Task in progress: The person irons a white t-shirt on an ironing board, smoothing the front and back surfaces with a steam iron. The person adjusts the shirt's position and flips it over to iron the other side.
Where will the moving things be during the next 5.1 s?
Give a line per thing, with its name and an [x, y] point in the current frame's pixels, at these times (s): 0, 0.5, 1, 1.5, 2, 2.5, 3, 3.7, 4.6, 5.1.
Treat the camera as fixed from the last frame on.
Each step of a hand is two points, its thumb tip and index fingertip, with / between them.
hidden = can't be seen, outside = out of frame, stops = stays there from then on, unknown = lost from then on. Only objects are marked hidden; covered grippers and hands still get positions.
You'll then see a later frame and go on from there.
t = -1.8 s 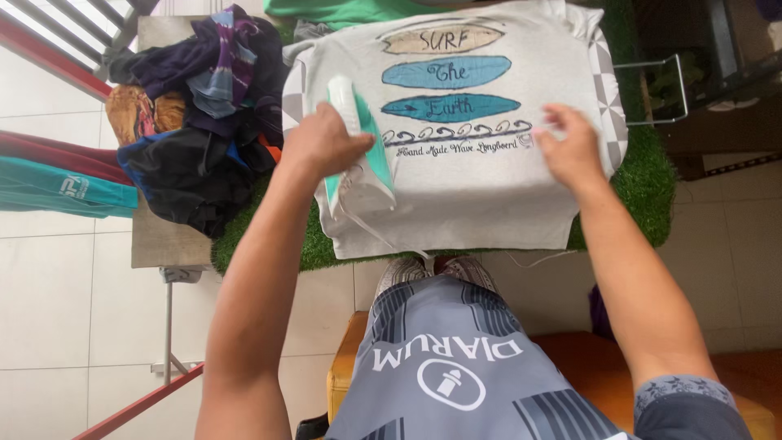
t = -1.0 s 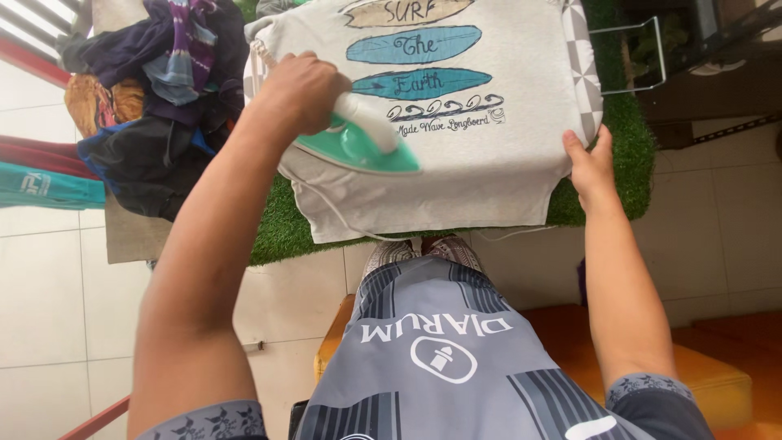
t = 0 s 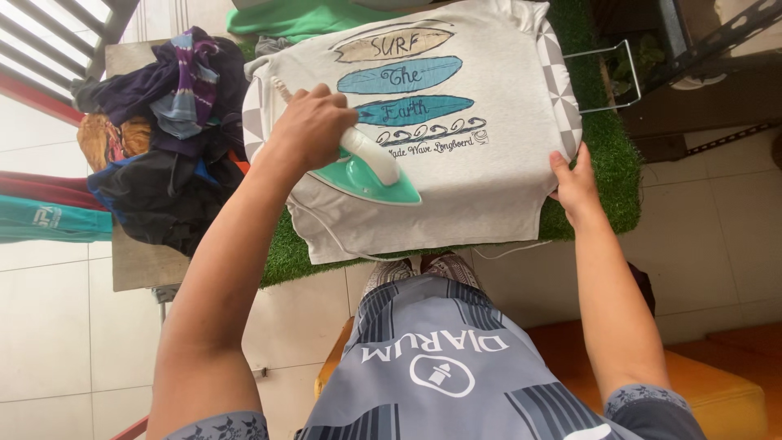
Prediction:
green and white steam iron: [358, 165] [397, 133] [438, 134] [500, 108] [490, 55] [515, 157] [403, 169] [297, 100] [311, 75] [351, 86]
left hand: [339, 139]/[348, 124] [374, 125]/[375, 102] [431, 127]/[428, 95] [532, 74]/[514, 85] [521, 5]/[506, 24] [553, 137]/[550, 131] [428, 140]/[420, 131] [296, 91]/[302, 86] [299, 71]/[308, 70] [347, 56]/[350, 61]
right hand: [553, 150]/[570, 134] [556, 153]/[570, 135] [553, 150]/[577, 133] [556, 153]/[583, 137] [558, 160]/[584, 142] [560, 150]/[572, 141] [568, 154]/[570, 165] [430, 47]/[433, 23] [352, 0]/[353, 2] [537, 96]/[549, 70]

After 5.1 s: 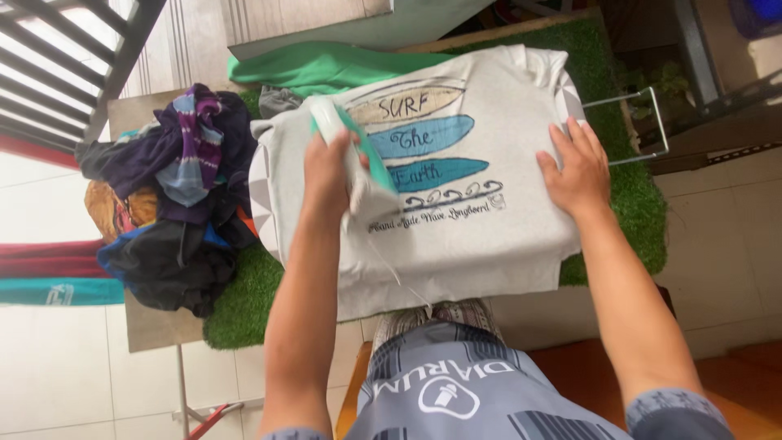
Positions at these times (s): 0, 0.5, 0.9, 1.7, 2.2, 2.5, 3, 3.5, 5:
green and white steam iron: [349, 159] [400, 186] [406, 169] [445, 103] [470, 108] [496, 142] [409, 231] [323, 220] [367, 111]
left hand: [344, 132]/[348, 134] [399, 154]/[396, 156] [408, 143]/[407, 145] [443, 94]/[437, 103] [474, 91]/[468, 98] [511, 129]/[497, 133] [377, 227]/[400, 204] [305, 217]/[289, 191] [372, 94]/[358, 77]
right hand: [538, 158]/[551, 130] [541, 156]/[554, 131] [539, 157]/[552, 132] [525, 167]/[533, 143] [528, 166]/[537, 143] [533, 178]/[535, 149] [538, 237]/[545, 194] [538, 226]/[557, 193] [516, 204]/[534, 176]

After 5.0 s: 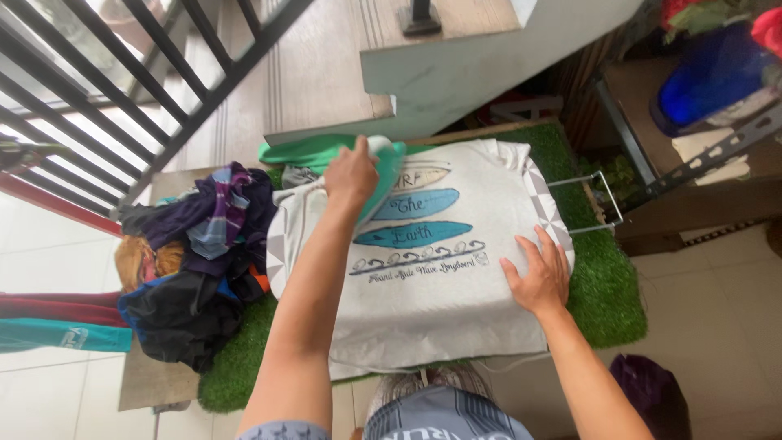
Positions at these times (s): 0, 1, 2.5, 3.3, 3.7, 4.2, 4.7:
green and white steam iron: [370, 177] [367, 260] [356, 299] [481, 279] [474, 279] [446, 195] [428, 210]
left hand: [375, 163]/[364, 150] [359, 247]/[353, 230] [349, 281]/[342, 272] [495, 256]/[485, 245] [371, 258]/[359, 237] [304, 333]/[285, 311] [307, 318]/[299, 313]
right hand: [501, 263]/[517, 239] [505, 262]/[517, 242] [513, 264]/[519, 249] [521, 272]/[532, 251] [483, 286]/[488, 249] [450, 187]/[450, 163] [442, 206]/[459, 169]

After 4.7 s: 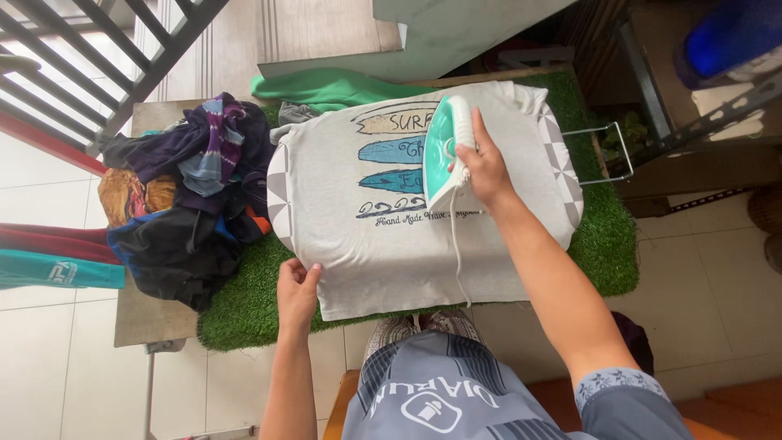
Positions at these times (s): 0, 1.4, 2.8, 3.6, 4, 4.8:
green and white steam iron: [447, 152] [592, 121] stops
white t-shirt with surfboard print: [422, 182] [417, 181] [435, 223] [436, 233] [433, 244] [433, 237]
left hand: [318, 267]/[309, 262] [319, 265]/[322, 266] [317, 336]/[317, 339] [284, 264]/[284, 257] [261, 199]/[271, 197] [244, 196]/[234, 203]
right hand: [459, 150]/[476, 113] [597, 157]/[604, 131] [595, 278]/[586, 280] [603, 234]/[606, 225] [559, 172]/[573, 152] [581, 181]/[581, 160]

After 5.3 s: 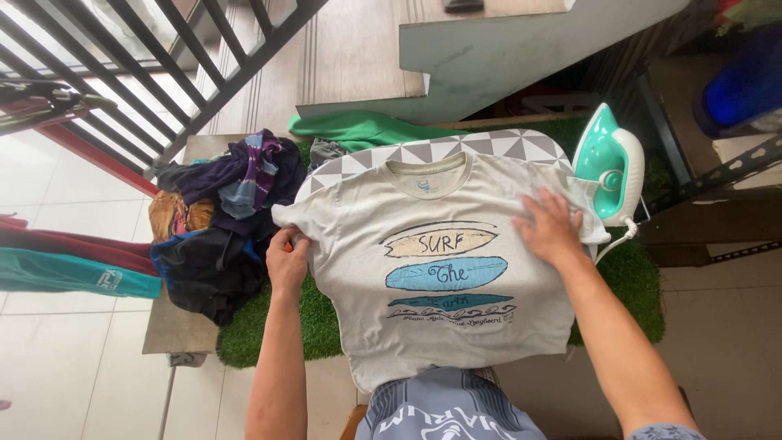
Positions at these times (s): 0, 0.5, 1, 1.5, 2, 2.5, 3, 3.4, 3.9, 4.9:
green and white steam iron: [607, 167] [610, 170] [664, 162] [712, 273] [408, 263] [360, 263] [353, 248] [345, 204] [354, 211] [376, 205]
white t-shirt with surfboard print: [446, 274] [446, 278] [448, 273] [449, 259] [438, 266] [438, 266] [434, 264] stops
left hand: [305, 238]/[296, 228] [296, 230]/[277, 215] [275, 228]/[277, 224] [262, 224]/[262, 223] [338, 239]/[342, 233] [374, 279]/[354, 259] [368, 249]/[370, 242] [358, 193]/[358, 194] [364, 196]/[366, 199] [390, 185]/[389, 189]
right hand: [516, 224]/[525, 199] [611, 178]/[626, 171] [687, 173]/[687, 172] [760, 270]/[742, 273] [430, 260]/[416, 243] [385, 246]/[378, 251] [362, 169]/[365, 164] [358, 158]/[362, 158] [367, 158]/[374, 158] [379, 162]/[384, 159]

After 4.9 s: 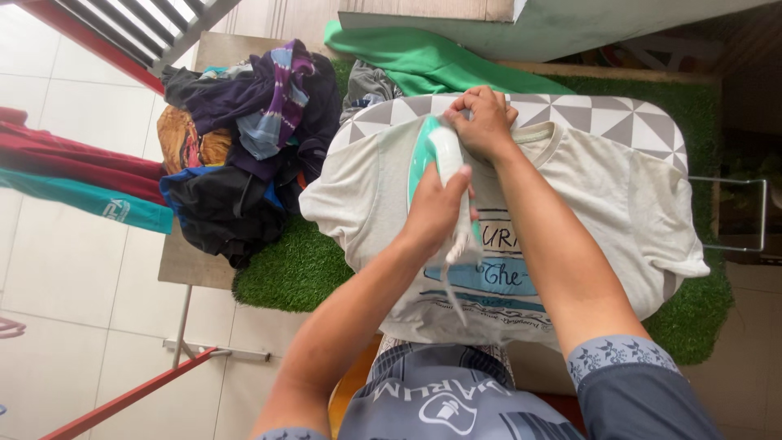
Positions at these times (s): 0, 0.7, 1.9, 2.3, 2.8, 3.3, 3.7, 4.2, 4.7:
green and white steam iron: [442, 187] [416, 172] [435, 164] [450, 221] [423, 177] [432, 220] [467, 225] [557, 276] [578, 218]
left hand: [468, 169]/[463, 170] [434, 146]/[430, 150] [450, 129]/[446, 130] [464, 203]/[461, 203] [435, 157]/[432, 159] [431, 200]/[432, 193] [466, 220]/[465, 209] [569, 287]/[556, 271] [602, 194]/[588, 198]
right hand: [446, 117]/[453, 114] [448, 115]/[453, 114] [446, 118]/[454, 114] [445, 118]/[453, 115] [445, 118]/[452, 115] [484, 105]/[483, 100] [602, 162]/[609, 150] [611, 166]/[615, 164] [616, 162]/[618, 163]

